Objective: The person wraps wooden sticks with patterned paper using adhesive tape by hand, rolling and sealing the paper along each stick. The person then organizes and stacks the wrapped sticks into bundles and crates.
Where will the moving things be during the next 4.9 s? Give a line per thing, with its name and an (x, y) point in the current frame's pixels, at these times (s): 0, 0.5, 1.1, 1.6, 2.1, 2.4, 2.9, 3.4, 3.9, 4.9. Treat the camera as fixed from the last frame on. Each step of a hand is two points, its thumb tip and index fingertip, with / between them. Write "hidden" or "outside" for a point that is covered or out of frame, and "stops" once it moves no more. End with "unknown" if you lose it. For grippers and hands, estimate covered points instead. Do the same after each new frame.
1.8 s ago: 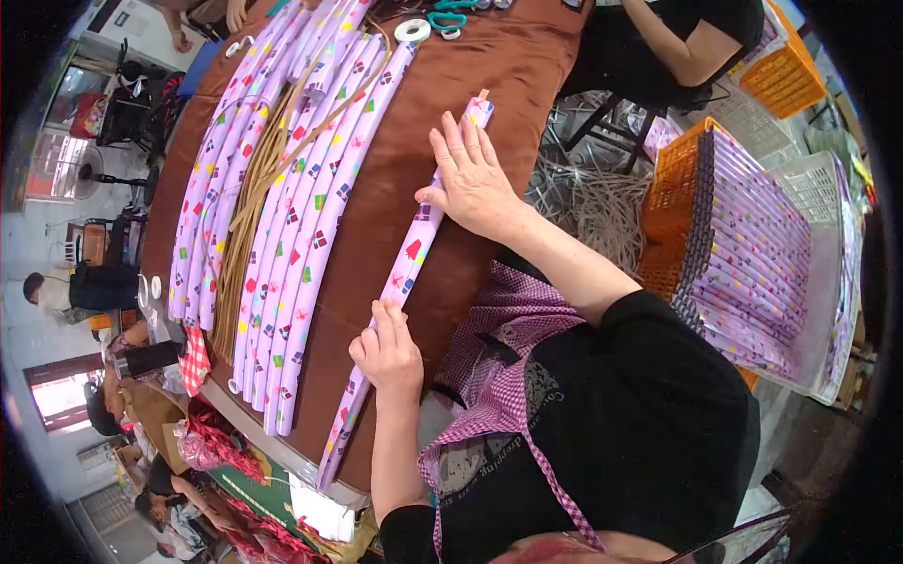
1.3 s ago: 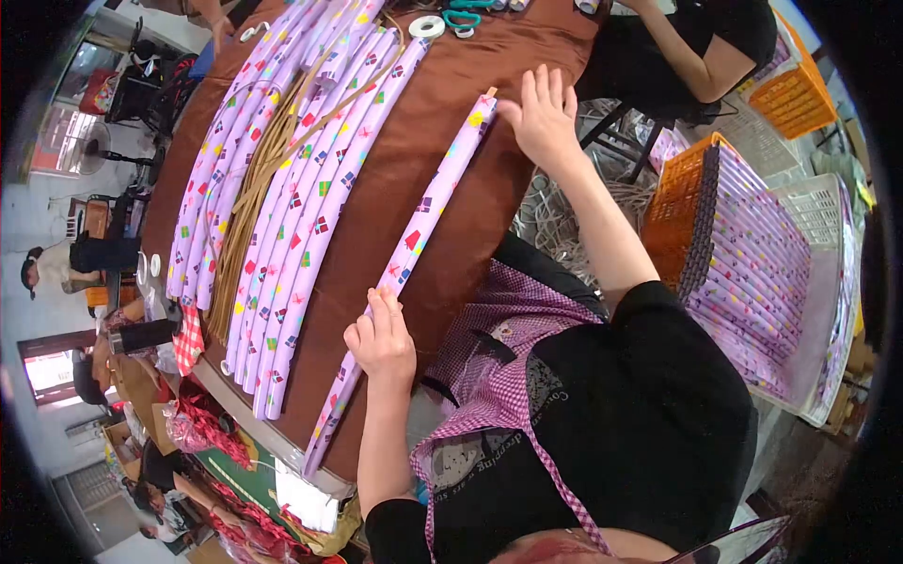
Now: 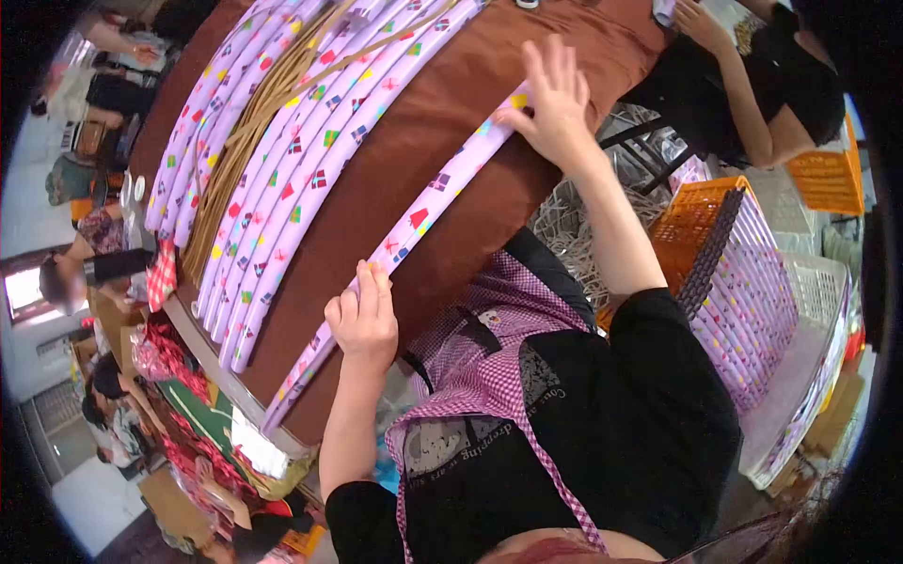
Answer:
stick wrapped in lilac gift-print paper: (411, 228) (400, 236) (388, 250) (360, 287) (331, 343) (322, 348) (327, 344) (335, 335) (350, 317) (348, 323)
left hand: (381, 282)/(372, 264) (380, 286)/(371, 263) (377, 288)/(368, 262) (379, 299)/(359, 277) (297, 385)/(294, 384) (255, 434)/(266, 433) (263, 424)/(268, 422) (267, 421)/(279, 423) (268, 421)/(276, 424) (321, 343)/(265, 357)
right hand: (498, 110)/(533, 39) (427, 226)/(395, 152) (422, 237)/(380, 244) (431, 237)/(381, 236) (441, 227)/(400, 237) (439, 228)/(400, 240) (439, 231)/(399, 243) (438, 230)/(405, 236) (441, 229)/(402, 237) (444, 233)/(399, 244)

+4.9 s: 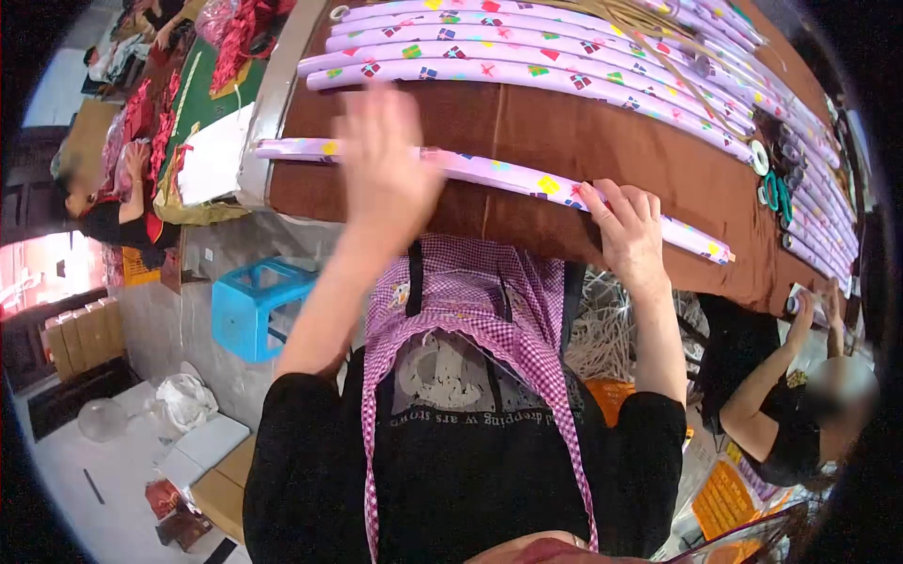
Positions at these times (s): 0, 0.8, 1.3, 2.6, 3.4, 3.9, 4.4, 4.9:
stick wrapped in lilac gift-print paper: (487, 172) (473, 168) (475, 171) (487, 172) (456, 164) stops
left hand: (444, 154)/(397, 99) (562, 248)/(535, 158) unknown
right hand: (607, 220)/(586, 186) (604, 218)/(585, 186) (604, 216)/(588, 184) (593, 226)/(582, 177) (554, 206)/(534, 161) stops

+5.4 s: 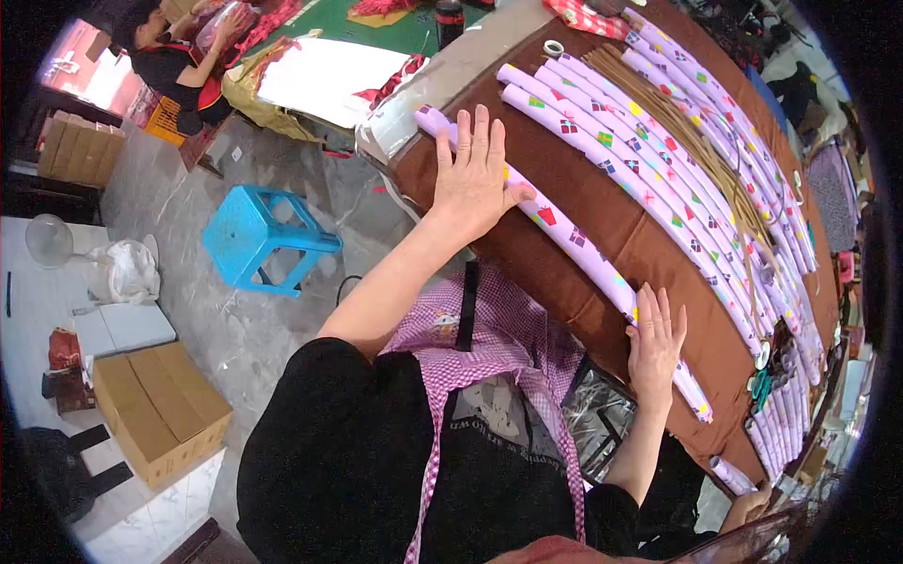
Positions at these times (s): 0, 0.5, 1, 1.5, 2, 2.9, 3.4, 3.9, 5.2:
stick wrapped in lilac gift-print paper: (590, 258) (586, 254) (582, 250) (581, 245) (598, 245) (571, 216) (578, 221) (600, 240) (606, 249)
left hand: (531, 194)/(494, 124) (416, 144)/(377, 110) (436, 125)/(414, 90) (429, 115)/(409, 85) (467, 141)/(456, 103) (464, 139)/(453, 100) (465, 140)/(453, 99) (467, 142)/(454, 103) (445, 112)/(452, 95)

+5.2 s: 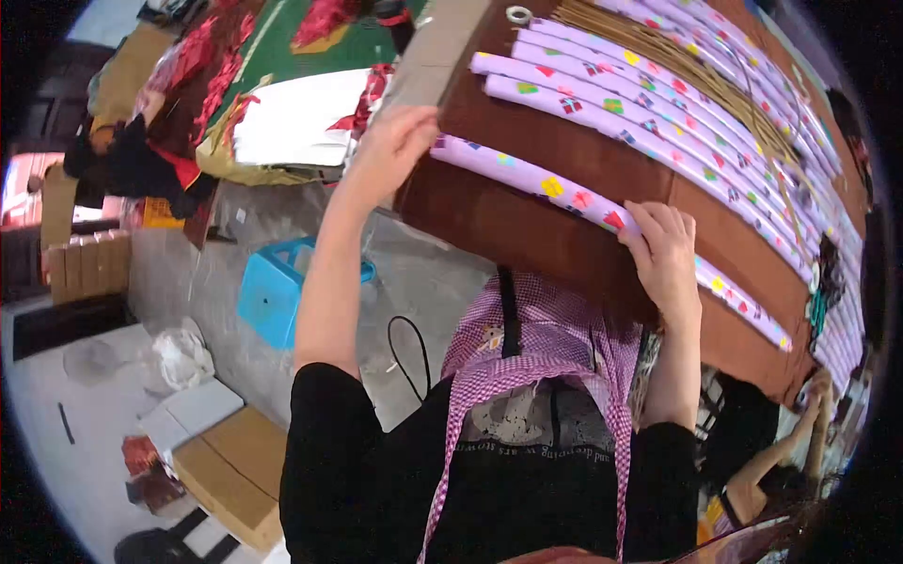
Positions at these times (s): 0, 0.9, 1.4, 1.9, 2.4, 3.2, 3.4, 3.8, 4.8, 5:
stick wrapped in lilac gift-print paper: (649, 240) (655, 246) (659, 254) (655, 252) (659, 252) (688, 270) (680, 270) (681, 265) (686, 269) (689, 271)
left hand: (431, 135)/(430, 112) (430, 144)/(439, 121) (545, 210)/(539, 192) (510, 193)/(530, 165) (516, 205)/(537, 172) (554, 207)/(579, 183) stops
right hand: (629, 234)/(632, 205) (631, 233)/(634, 208) (637, 243)/(639, 220) (637, 246)/(640, 222) (636, 249)/(640, 229) (647, 293)/(704, 239) (651, 297)/(705, 251) (652, 300)/(704, 246) (620, 318)/(670, 260) (634, 329)/(688, 271)

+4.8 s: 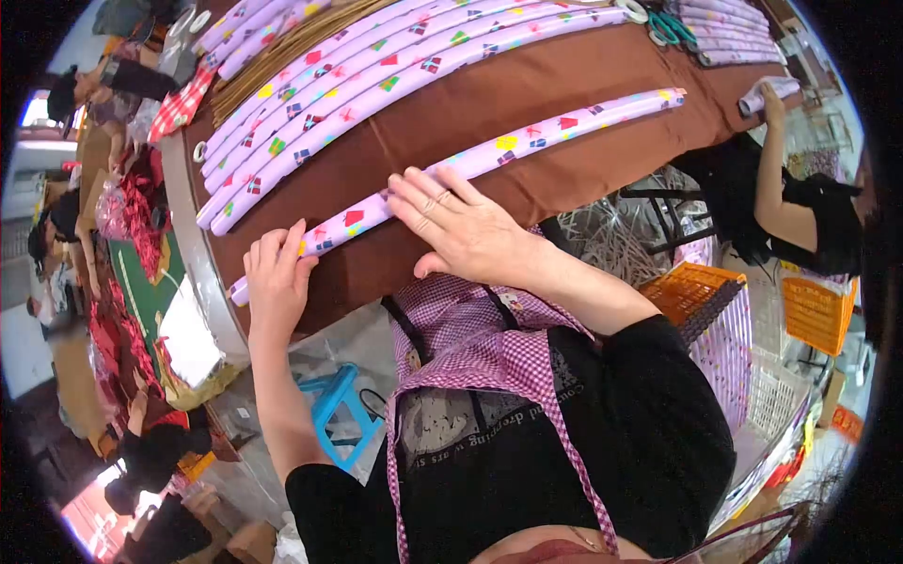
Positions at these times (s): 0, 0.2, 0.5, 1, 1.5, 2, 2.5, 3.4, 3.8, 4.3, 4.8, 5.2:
stick wrapped in lilac gift-print paper: (444, 173) (455, 169) (514, 145) (488, 151) (541, 145) (550, 146) (550, 146) (537, 143) (490, 159) (437, 180) (403, 194) (390, 200)
left hand: (310, 263)/(302, 225) (307, 259)/(301, 224) (305, 268)/(295, 236) (301, 269)/(290, 238) (300, 270)/(289, 241) (307, 270)/(296, 239) (306, 269)/(296, 235) (295, 265)/(294, 231) (296, 264)/(296, 228) (302, 264)/(295, 226) (306, 268)/(289, 227) (262, 295)/(228, 273)
right hand: (421, 280)/(393, 201) (435, 278)/(412, 191) (521, 191)/(540, 111) (653, 130)/(685, 110) (652, 106)/(690, 93) (652, 114)/(692, 99) (683, 122)/(706, 103) (671, 117)/(700, 98) (584, 154)/(594, 76) (569, 157)/(554, 99) (444, 204)/(387, 177) (446, 197)/(389, 174)

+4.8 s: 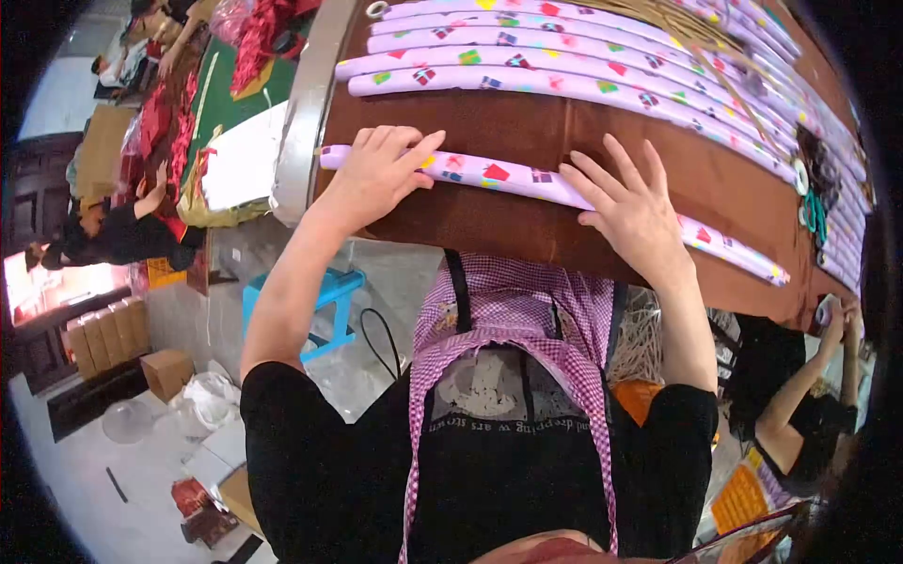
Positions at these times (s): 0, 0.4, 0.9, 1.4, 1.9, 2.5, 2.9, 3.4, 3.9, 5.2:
stick wrapped in lilac gift-print paper: (564, 188) (552, 186) (544, 184) (538, 183) (533, 183) (547, 183) (538, 184) (536, 189) (540, 188) (577, 189)
left hand: (425, 182)/(440, 137) (362, 177)/(345, 136) (389, 176)/(383, 160) (390, 179)/(386, 167) (324, 177)/(308, 164) (309, 166)/(296, 148) (383, 178)/(380, 165) (385, 179)/(382, 169) (386, 189)/(384, 172) (459, 183)/(460, 153)
right hand: (586, 221)/(565, 165) (590, 216)/(566, 163) (590, 215)/(566, 165) (590, 215)/(564, 166) (590, 213)/(563, 164) (590, 210)/(563, 163) (589, 214)/(564, 166) (589, 211)/(563, 162) (586, 210)/(563, 162) (587, 213)/(582, 152)

